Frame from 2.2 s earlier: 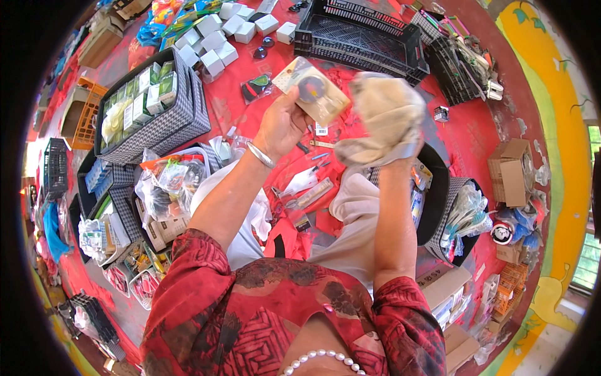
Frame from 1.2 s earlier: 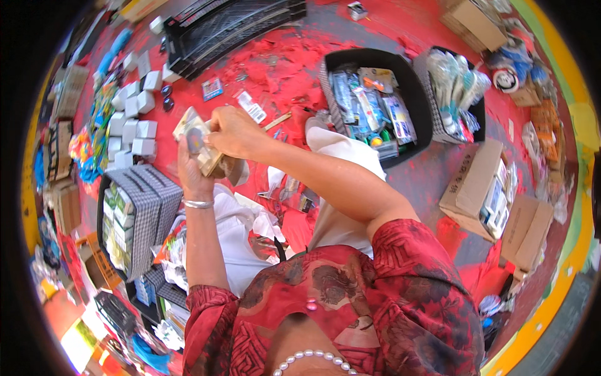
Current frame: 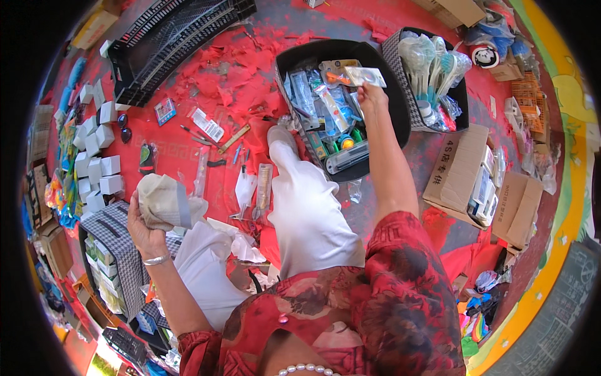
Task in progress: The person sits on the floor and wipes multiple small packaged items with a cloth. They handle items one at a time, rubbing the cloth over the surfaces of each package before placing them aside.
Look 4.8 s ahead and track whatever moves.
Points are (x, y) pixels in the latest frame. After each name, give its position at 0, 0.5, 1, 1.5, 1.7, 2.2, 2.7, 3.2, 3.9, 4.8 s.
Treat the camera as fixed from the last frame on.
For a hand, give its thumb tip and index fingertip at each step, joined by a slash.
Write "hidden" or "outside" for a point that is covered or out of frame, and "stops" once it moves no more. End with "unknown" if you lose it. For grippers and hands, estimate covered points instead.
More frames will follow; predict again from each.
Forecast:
beige cloth with grey trim: (167, 202) (173, 206) (124, 233) (130, 253) (133, 256) (131, 242) (157, 232) (159, 213) (149, 206) (178, 76)
small yellow blister card package: (364, 77) (344, 74) (340, 73) stops
gold watch in clear plastic sleeve: (201, 171) (201, 171) (201, 171) (202, 176) (213, 173) (181, 129) (129, 142) (131, 178) (110, 178) (116, 203)
left hand: (132, 199)/(137, 188) (140, 201)/(145, 192) (97, 246)/(98, 236) (103, 270)/(103, 259) (105, 272)/(105, 261) (106, 254)/(107, 244) (124, 218)/(133, 210) (111, 212)/(126, 187) (104, 222)/(112, 195) (95, 237)/(101, 199)
right hand: (363, 82)/(361, 82) (350, 91)/(346, 90) (288, 44)/(286, 45) (198, 184)/(199, 179) (210, 185)/(210, 179) (179, 123)/(171, 120) (131, 119)/(118, 112) (133, 157)/(122, 144) (156, 221)/(142, 187) (168, 77)/(173, 51)

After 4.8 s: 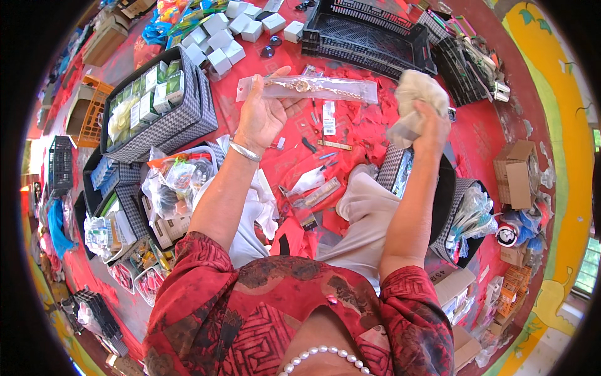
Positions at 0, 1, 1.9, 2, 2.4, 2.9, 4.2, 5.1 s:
beige cloth with grey trim: (418, 103) (331, 123) (351, 93) (307, 115) (365, 111) (343, 133) (353, 87) (310, 180)
gold watch in clear plastic sleeve: (306, 88) (255, 114) (310, 144) (304, 155) (279, 115) (281, 111) (325, 160) (257, 112)
left hand: (257, 73)/(290, 69) (242, 69)/(255, 62) (306, 104)/(330, 109) (298, 100)/(320, 100) (274, 81)/(292, 70) (276, 80)/(296, 69) (325, 146)/(334, 102) (241, 77)/(254, 70)
right hand: (420, 100)/(426, 91) (336, 109)/(334, 100) (340, 104)/(356, 90) (307, 127)/(323, 105) (365, 106)/(366, 94) (347, 112)/(331, 108) (351, 90)/(372, 81) (312, 175)/(313, 156)

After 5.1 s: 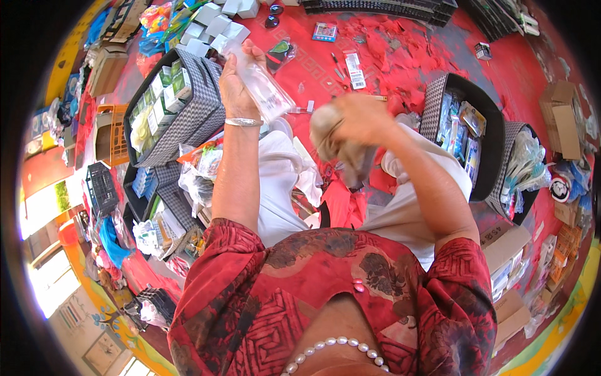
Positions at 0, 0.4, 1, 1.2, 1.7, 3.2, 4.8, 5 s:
beige cloth with grey trim: (336, 141) (340, 45) (313, 66) (307, 63) (313, 68) (268, 79) (257, 106) (268, 104)
gold watch in clear plastic sleeve: (258, 83) (302, 96) (348, 51) (367, 35) outside (447, 146) hidden hidden
white plastic wrapper: (346, 141) (346, 141) (346, 141) (346, 141) (346, 141) (346, 141) (340, 89) (345, 97)
left hand: (234, 55)/(248, 44) (282, 57)/(306, 47) (268, 58)/(289, 53) (267, 55)/(287, 54) (295, 49)/(303, 50) (245, 68)/(251, 64) (224, 84)/(231, 78) (232, 83)/(244, 74)
right hand: (337, 135)/(336, 115) (326, 48)/(326, 41) (280, 112)/(284, 87) (285, 98)/(290, 93) (439, 20)/(434, 17) (453, 158)/(455, 140) (345, 111)/(343, 103) (366, 150)/(364, 146)

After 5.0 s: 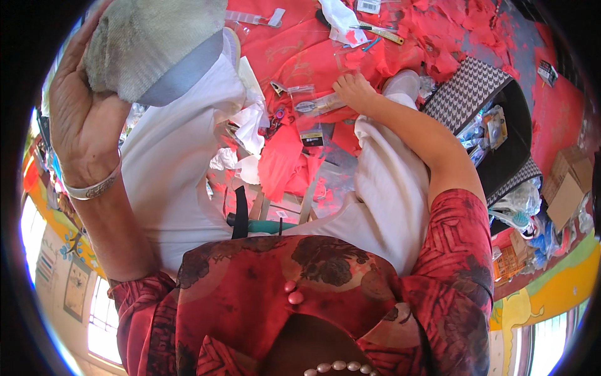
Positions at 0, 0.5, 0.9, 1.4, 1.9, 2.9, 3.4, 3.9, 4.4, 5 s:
beige cloth with grey trim: (158, 49) (167, 31) (181, 17) (183, 0) hidden (189, 70) hidden (545, 71) (123, 346) (321, 339)
packaged yellow toothbrush: (329, 102) (353, 38) outside hidden hidden hidden (79, 192) (166, 343) outside outside
left hand: (81, 45)/(107, 12) (98, 28)/(121, 6) (131, 2)/outside unknown
right hand: (344, 93)/(342, 86) (359, 51)/(360, 52) (363, 21)/(360, 21) unknown

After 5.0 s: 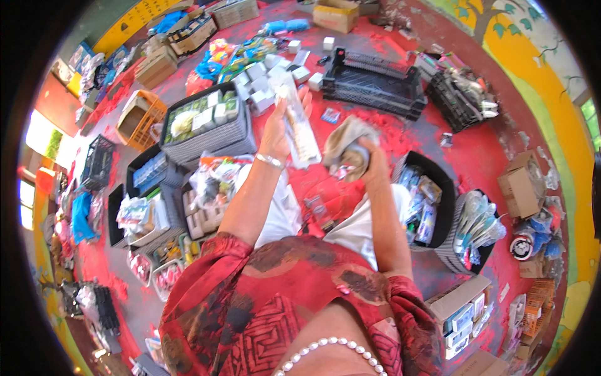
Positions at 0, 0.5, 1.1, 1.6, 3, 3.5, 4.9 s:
beige cloth with grey trim: (349, 148) (333, 139) (335, 130) (326, 122) (340, 103) (386, 105) (332, 115)
packaged yellow toothbrush: (297, 122) (314, 122) (317, 112) (311, 106) (326, 143) (333, 127) (321, 104)
left hand: (283, 98)/(300, 91) (309, 104)/(317, 109) (310, 99)/(314, 103) (311, 98)/(325, 99) (336, 123)/(340, 114) (336, 121)/(346, 117) (312, 118)/(319, 118)
right hand: (360, 139)/(351, 134) (328, 138)/(326, 134) (323, 133)/(325, 125) (323, 133)/(330, 122) (344, 109)/(356, 97) (383, 104)/(390, 103) (318, 126)/(329, 118)

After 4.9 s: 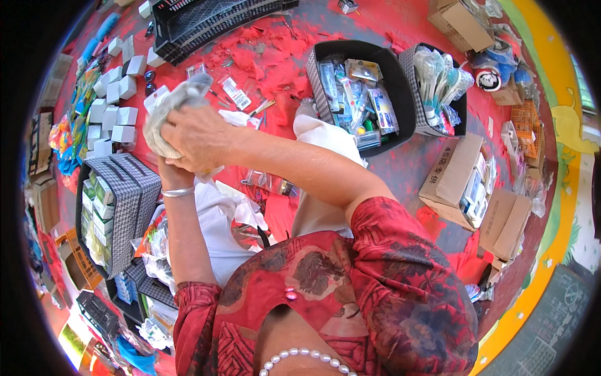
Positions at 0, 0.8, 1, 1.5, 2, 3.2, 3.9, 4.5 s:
beige cloth with grey trim: (174, 118) (182, 149) (200, 135) (209, 89) (230, 122) (197, 135) (179, 119) (170, 142)
packaged yellow toothbrush: (160, 102) (160, 131) (161, 128) (144, 135) (146, 130) (163, 137) (159, 122) (370, 67)
left hand: (164, 131)/(173, 117) (139, 132)/(154, 119) (139, 131)/(148, 123) (144, 124)/(150, 109) (136, 129)/(149, 108) (147, 127)/(161, 108) (144, 122)/(161, 108) (131, 142)/(141, 129)
right hand: (171, 152)/(174, 125) (192, 165)/(188, 135) (193, 138)/(192, 120) (192, 78)/(198, 72) (220, 106)/(231, 90) (167, 130)/(179, 125) (181, 137)/(189, 118) (389, 78)/(388, 73)

